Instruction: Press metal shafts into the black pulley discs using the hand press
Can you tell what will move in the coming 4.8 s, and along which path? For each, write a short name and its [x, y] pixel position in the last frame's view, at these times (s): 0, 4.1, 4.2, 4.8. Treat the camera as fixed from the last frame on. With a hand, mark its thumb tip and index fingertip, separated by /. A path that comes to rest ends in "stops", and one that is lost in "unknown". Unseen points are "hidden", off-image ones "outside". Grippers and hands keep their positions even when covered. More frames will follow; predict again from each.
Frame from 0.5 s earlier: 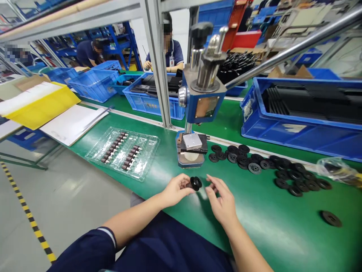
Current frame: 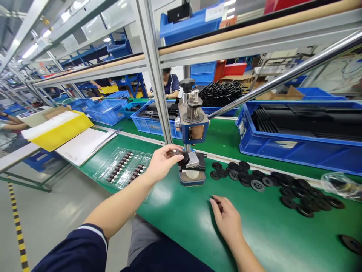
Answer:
metal hand press lever: [287, 76] [242, 151] [241, 153] [229, 153]
left hand: [184, 157]/[182, 152] [196, 156]/[194, 151] stops
right hand: [211, 201]/[211, 198] [262, 176]/[260, 177] [262, 177]/[252, 173] [255, 183]/[249, 172]

